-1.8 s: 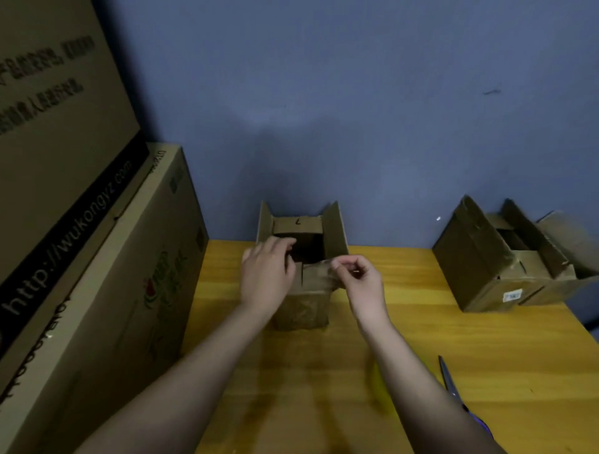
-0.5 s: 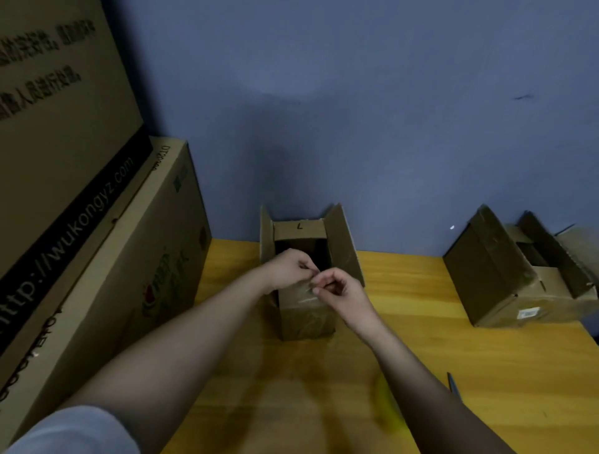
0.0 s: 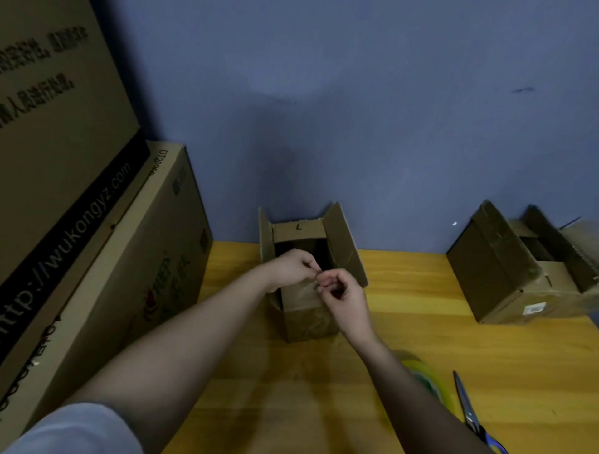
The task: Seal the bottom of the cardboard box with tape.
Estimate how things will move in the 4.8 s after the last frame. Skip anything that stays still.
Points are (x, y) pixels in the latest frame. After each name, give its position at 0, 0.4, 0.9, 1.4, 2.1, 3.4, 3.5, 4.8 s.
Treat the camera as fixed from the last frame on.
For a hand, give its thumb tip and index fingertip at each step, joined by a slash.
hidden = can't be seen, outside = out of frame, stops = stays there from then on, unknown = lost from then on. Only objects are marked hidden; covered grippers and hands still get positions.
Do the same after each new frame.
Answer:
short piece of clear tape: (314, 286) (312, 288) (313, 287) (318, 278) stops
left hand: (318, 273)/(323, 274) (317, 271)/(323, 274) (319, 269)/(322, 274) (318, 265)/(322, 278) (310, 283)/(320, 246) (320, 277)/(329, 256) (318, 275)/(327, 256) (313, 280)/(312, 259)
right hand: (319, 289)/(317, 278) (319, 284)/(317, 276) (317, 284)/(319, 274) (317, 283)/(321, 272) (317, 284)/(324, 267) (323, 275)/(338, 245) (321, 280)/(329, 243) (321, 290)/(323, 287)

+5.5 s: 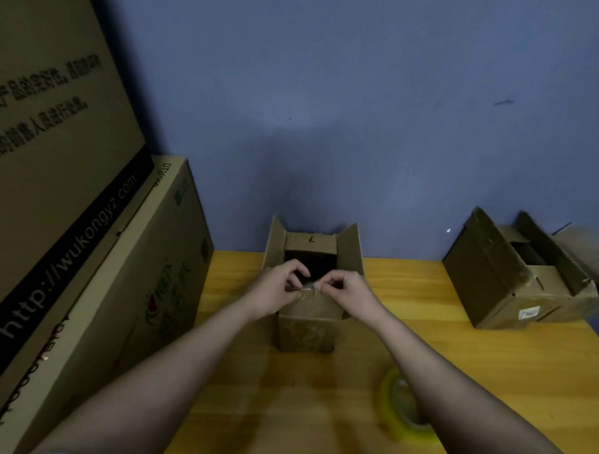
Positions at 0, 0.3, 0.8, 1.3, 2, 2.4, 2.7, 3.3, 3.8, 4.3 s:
left hand: (302, 293)/(310, 274) (304, 293)/(308, 273) (302, 293)/(308, 276) (304, 295)/(315, 282) (303, 300)/(308, 291) (305, 301)/(304, 301) (312, 307)/(306, 312) (310, 306)/(302, 311) (308, 308)/(304, 306) (291, 325)/(299, 289)
right hand: (315, 285)/(312, 287) (313, 282)/(311, 286) (313, 282)/(310, 285) (315, 283)/(323, 271) (318, 295)/(311, 288) (314, 304)/(316, 304) (315, 305)/(320, 309) (306, 300)/(313, 304) (314, 310)/(319, 307) (339, 324)/(329, 291)

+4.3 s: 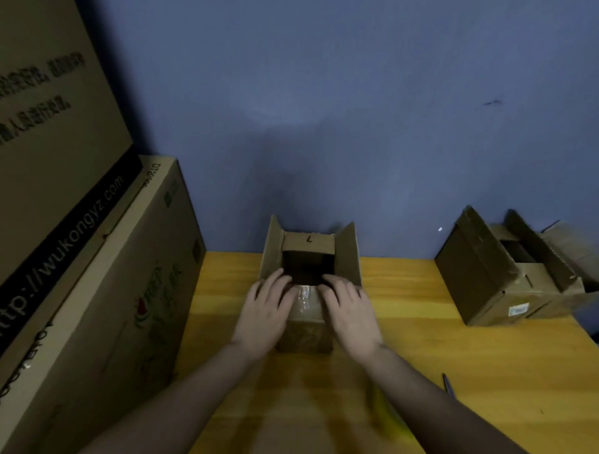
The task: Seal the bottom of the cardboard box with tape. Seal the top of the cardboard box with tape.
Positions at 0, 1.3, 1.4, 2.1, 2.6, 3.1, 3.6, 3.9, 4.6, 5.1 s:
small brown cardboard box marked 7: (307, 288) (307, 286) (307, 285) (309, 281) (310, 281) (313, 281) (310, 286) (309, 289) (309, 289) (307, 302)
left hand: (284, 326)/(292, 289) (302, 307)/(307, 282) (298, 306)/(305, 280) (331, 342)/(337, 292) (344, 344)/(338, 296) (345, 345)/(337, 297) (282, 294)/(242, 269) (290, 301)/(284, 262) (306, 285)/(300, 257) (310, 290)/(304, 261)
right hand: (332, 324)/(322, 292) (332, 301)/(330, 276) (341, 288)/(354, 259) (348, 293)/(341, 293) (341, 300)/(346, 288) (337, 307)/(338, 306) (342, 301)/(353, 279) (337, 308)/(332, 267) (318, 284)/(324, 261) (315, 288)/(319, 266)

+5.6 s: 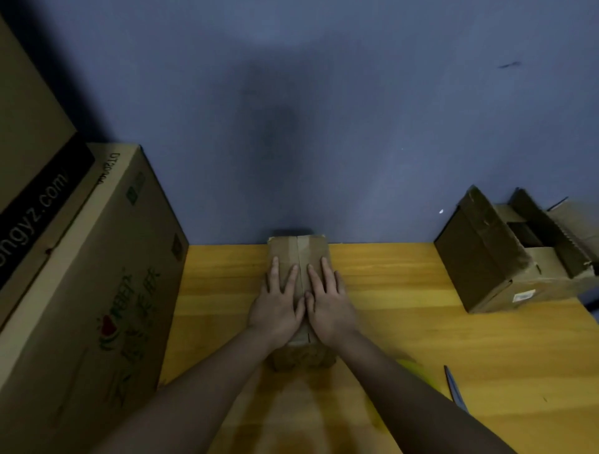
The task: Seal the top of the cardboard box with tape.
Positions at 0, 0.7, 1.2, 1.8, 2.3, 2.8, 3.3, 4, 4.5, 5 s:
yellowish roll of packing tape: (402, 392) (402, 392) (410, 403) (417, 351) (414, 298) (394, 276) (357, 280) (360, 288) (292, 286) (287, 284)
left hand: (306, 291)/(295, 259) (315, 278)/(315, 251) (388, 411)/(405, 392) (421, 373)/(418, 354) (414, 325)/(412, 304) (424, 299)/(399, 270) (380, 257)/(361, 256) (391, 283)/(361, 270) (306, 254)/(293, 261) (297, 263)/(307, 275)
right hand: (307, 288)/(312, 260) (344, 286)/(336, 274) (419, 362)/(407, 362) (445, 332)/(447, 306) (435, 276)/(433, 267) (415, 229)/(413, 237) (408, 212)/(409, 219) (395, 191)/(407, 199) (359, 141)/(365, 155) (321, 127)/(331, 138)

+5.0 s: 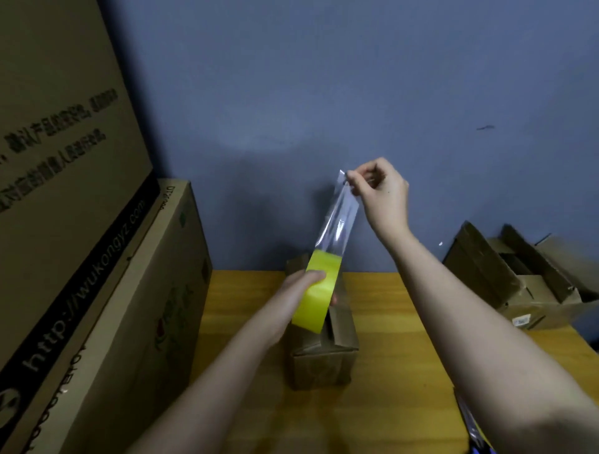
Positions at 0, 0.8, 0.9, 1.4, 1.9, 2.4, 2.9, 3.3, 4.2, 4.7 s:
small brown cardboard box marked 7: (323, 335) (323, 335) (323, 335) (323, 335) (323, 335) (323, 335) (323, 335) (323, 335) (322, 313) (322, 312)
yellowish roll of packing tape: (316, 291) (310, 290) (310, 300) (321, 305) (331, 310) (330, 303) (330, 304) (329, 301) (327, 301) (332, 316)
left hand: (328, 270)/(333, 283) (318, 252)/(330, 272) (315, 263)/(329, 283) unknown
right hand: (348, 169)/(355, 177) (347, 160)/(354, 168) (339, 176)/(346, 182) (326, 234)/(324, 235) (319, 238)/(320, 240) (313, 246)/(313, 245) (312, 255)/(313, 256) (312, 264)/(313, 272) (314, 261)/(310, 264) (314, 258)/(312, 263)

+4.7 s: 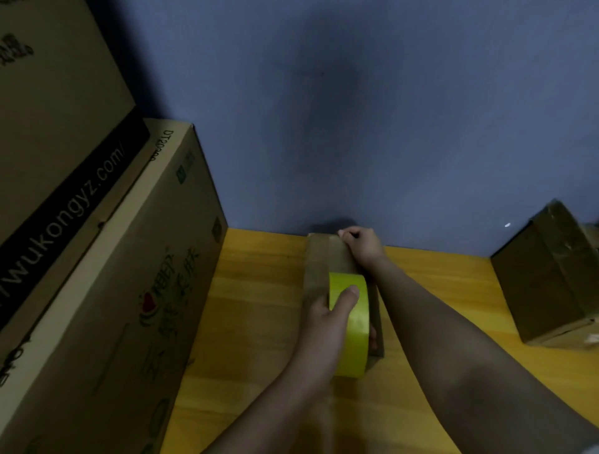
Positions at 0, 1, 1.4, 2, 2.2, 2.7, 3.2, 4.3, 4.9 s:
small brown cardboard box marked 7: (341, 300) (339, 295) (342, 294) (342, 300) (340, 301) (341, 304) (340, 306) (341, 299) (352, 287)
yellowish roll of packing tape: (348, 324) (348, 341) (351, 336) (352, 396) (346, 399) (332, 435) (333, 425) (348, 426) (344, 387)
left hand: (357, 287)/(367, 299) (362, 312)/(365, 314) (367, 317)/(368, 318) (362, 348)/(373, 376) (359, 352)/(367, 380) (344, 388)/(353, 416) (344, 390)/(357, 412) (368, 415)/(366, 405) (355, 365)/(355, 358)
right hand: (339, 231)/(336, 236) (335, 258)/(339, 233) (346, 282)/(342, 248) (341, 278)/(342, 247) (337, 283)/(343, 249) (336, 285)/(343, 248) (321, 315)/(340, 277) (311, 332)/(351, 284) (311, 308)/(328, 265)

